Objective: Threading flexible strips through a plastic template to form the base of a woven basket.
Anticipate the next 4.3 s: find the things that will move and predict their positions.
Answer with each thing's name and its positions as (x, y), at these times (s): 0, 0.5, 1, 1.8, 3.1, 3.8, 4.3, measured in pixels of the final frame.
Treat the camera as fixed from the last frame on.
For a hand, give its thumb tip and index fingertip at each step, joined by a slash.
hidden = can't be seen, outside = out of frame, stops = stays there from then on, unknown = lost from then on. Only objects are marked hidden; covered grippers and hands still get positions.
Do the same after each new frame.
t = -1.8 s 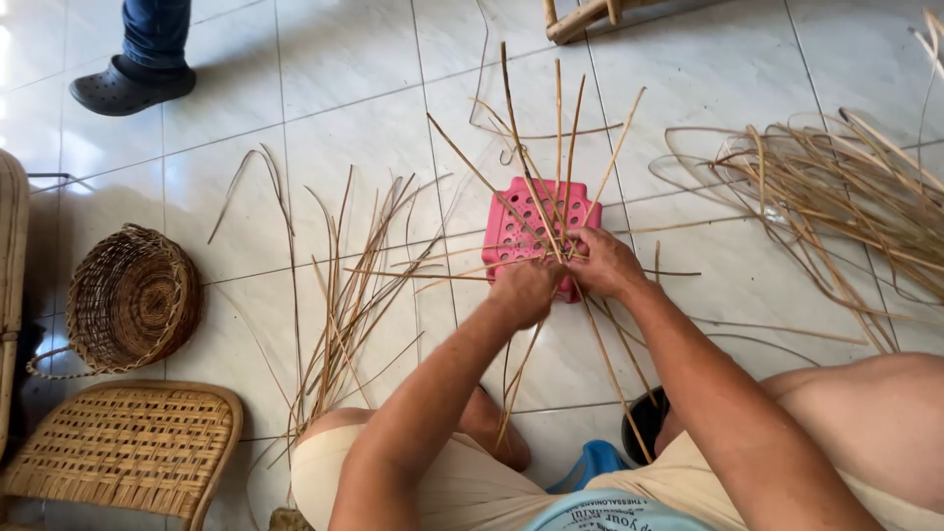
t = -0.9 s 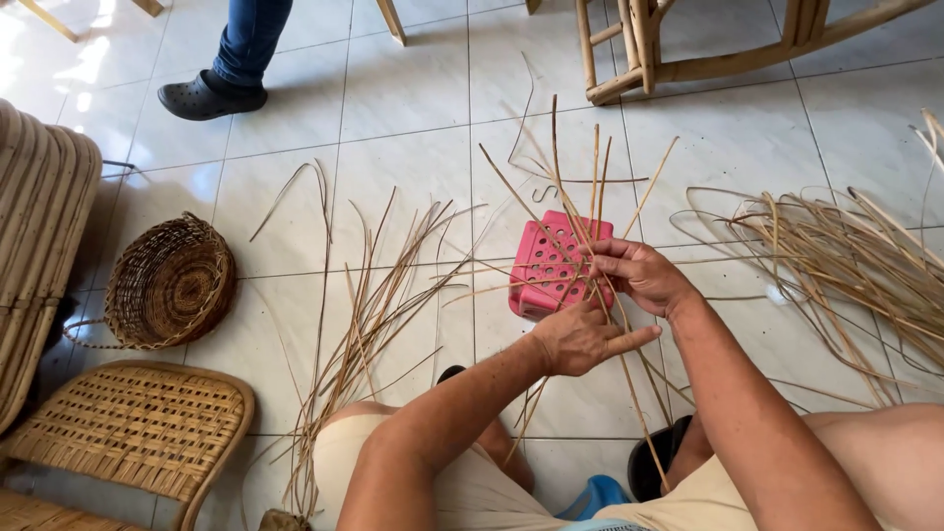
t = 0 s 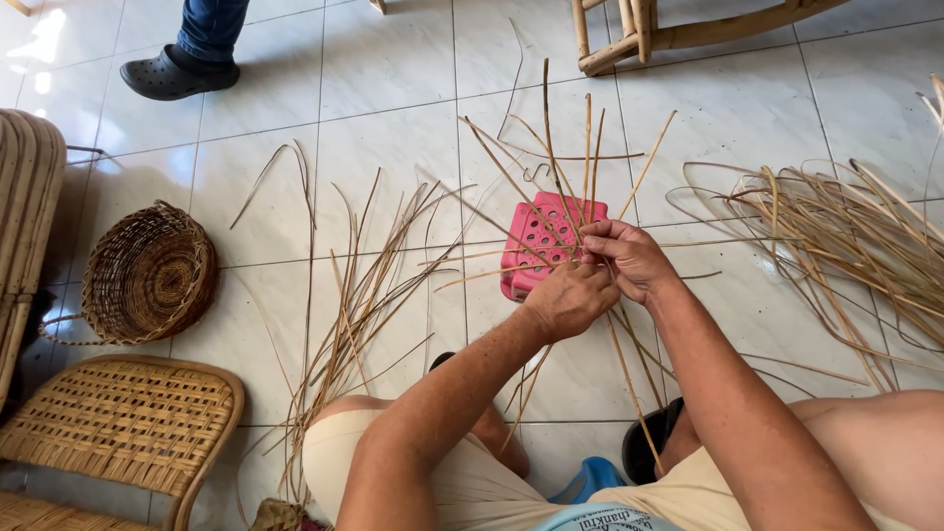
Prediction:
left hand: (609, 296)/(605, 298) (552, 233)/(553, 228) (588, 226)/(592, 225) (581, 232)/(585, 234) (592, 225)/(594, 230) stops
right hand: (589, 240)/(586, 229) (618, 219)/(616, 209) (601, 228)/(600, 219) (596, 213)/(602, 212) (617, 218)/(624, 210) (619, 218)/(643, 200) (626, 207)/(627, 206)

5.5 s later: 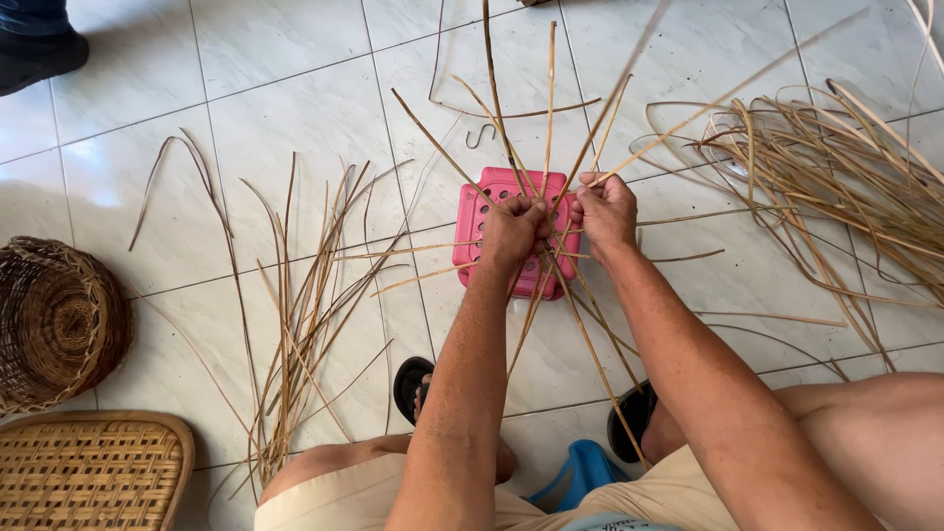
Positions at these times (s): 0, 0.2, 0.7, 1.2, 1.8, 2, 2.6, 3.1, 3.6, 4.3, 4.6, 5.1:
left hand: (543, 208)/(545, 206) (546, 212)/(545, 208) (541, 229)/(549, 214) (547, 240)/(550, 219) (550, 240)/(550, 222) (547, 240)/(549, 223) (550, 239)/(545, 217) (524, 245)/(536, 227) (524, 257)/(537, 226) (520, 262)/(536, 227) (521, 260)/(536, 228) (520, 252)/(531, 223)
right hand: (580, 189)/(581, 180) (583, 194)/(580, 185) (599, 212)/(617, 207) (554, 249)/(558, 215) (559, 248)/(560, 225) (558, 248)/(560, 227) (556, 250)/(548, 221) (555, 250)/(543, 228) (556, 257)/(544, 229) stops

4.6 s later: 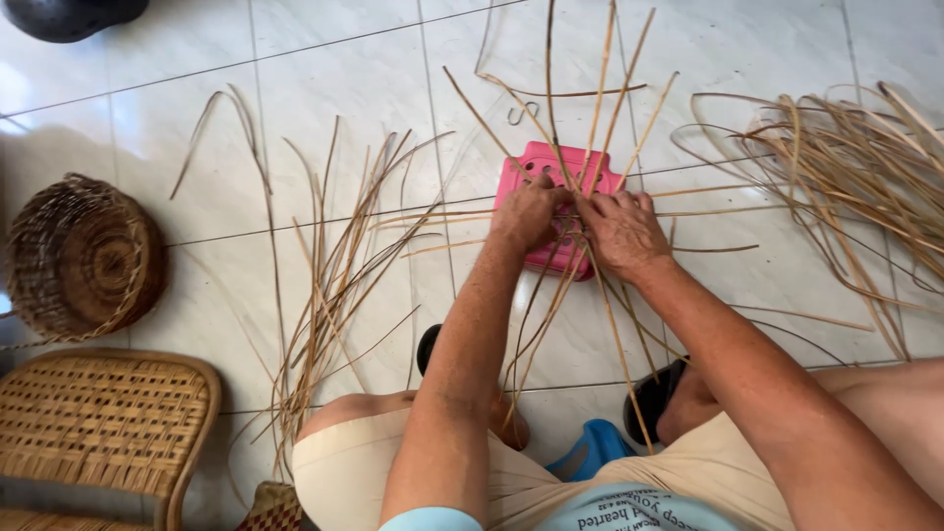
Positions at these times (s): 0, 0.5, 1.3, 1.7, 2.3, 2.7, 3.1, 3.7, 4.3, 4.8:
left hand: (553, 234)/(572, 204) (554, 226)/(568, 198) (515, 216)/(509, 215) (536, 217)/(537, 210) (539, 195)/(533, 193) (566, 176)/(561, 166) (577, 167)/(589, 154) (538, 147)/(533, 148) (601, 153)/(597, 135) (608, 161)/(593, 152)

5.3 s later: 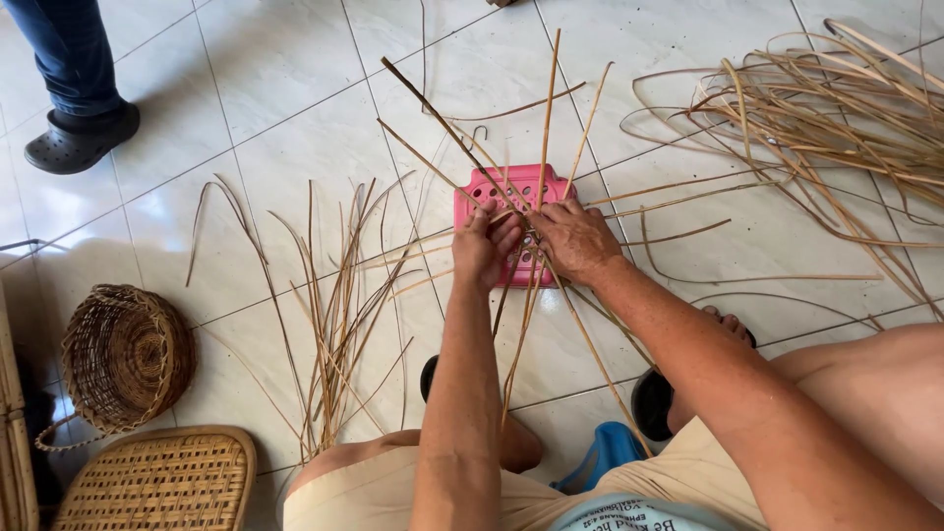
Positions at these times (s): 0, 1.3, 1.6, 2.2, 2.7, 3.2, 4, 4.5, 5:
left hand: (479, 211)/(493, 202) (520, 202)/(527, 223) (510, 215)/(518, 201) (517, 221)/(503, 201) (521, 227)/(519, 213) (521, 236)/(520, 218) (523, 237)/(526, 216) (522, 229)/(525, 222) (520, 228)/(531, 221)

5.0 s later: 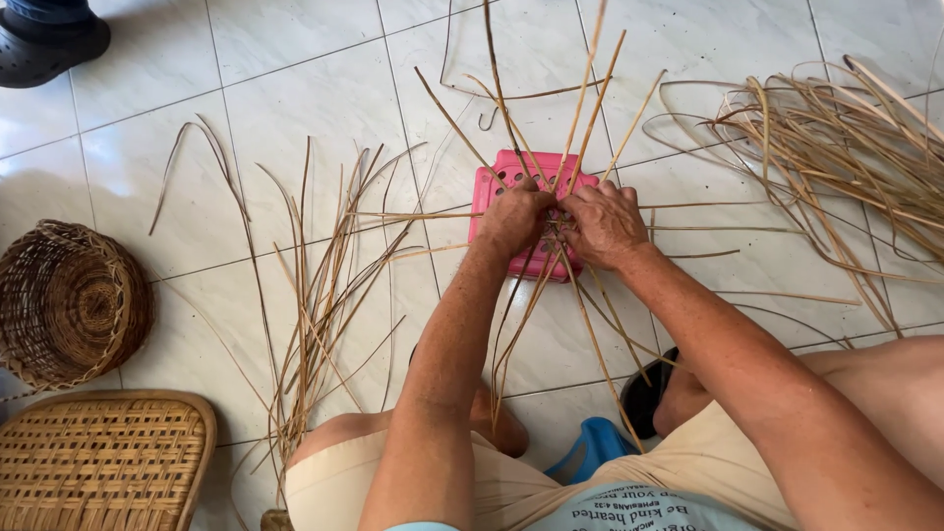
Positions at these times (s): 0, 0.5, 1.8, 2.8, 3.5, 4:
left hand: (542, 214)/(553, 208) (545, 223)/(554, 209) (547, 221)/(556, 209) (546, 220)/(554, 201) (540, 212)/(542, 184) (537, 259)/(529, 238)
right hand: (563, 236)/(567, 214) (574, 200)/(571, 183) (592, 148)/(591, 153) (565, 221)/(556, 186) (564, 221)/(561, 203) (565, 222)/(556, 208)

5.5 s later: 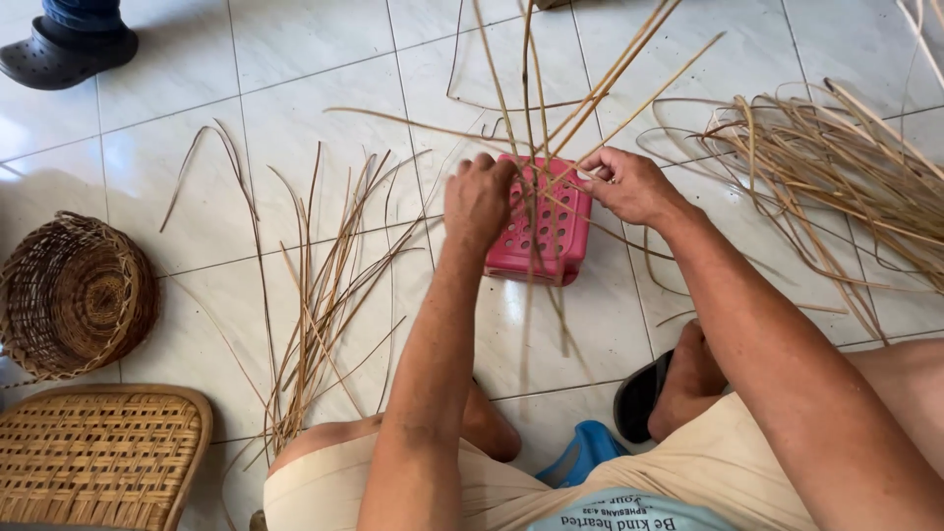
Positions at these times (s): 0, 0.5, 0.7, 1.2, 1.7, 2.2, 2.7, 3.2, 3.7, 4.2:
star-shaped rattan basket base: (531, 184) (538, 229) (533, 224) (533, 231) (540, 233) stops
left hand: (507, 180)/(511, 179) (517, 224)/(518, 222) (517, 227)/(512, 214) (514, 265)/(514, 257) (521, 243)/(524, 233) (524, 242)/(527, 213) (547, 244)/(547, 220) (547, 247)/(543, 217) (541, 246)/(539, 210) (543, 246)/(530, 220)
right hand: (590, 187)/(586, 169) (595, 242)/(596, 234) (561, 232)/(557, 214) (538, 252)/(545, 204) (551, 241)/(551, 214) (552, 237)/(550, 214) (547, 235)/(554, 217) (561, 237)/(559, 207) (557, 233)/(546, 214) (559, 233)/(552, 213)

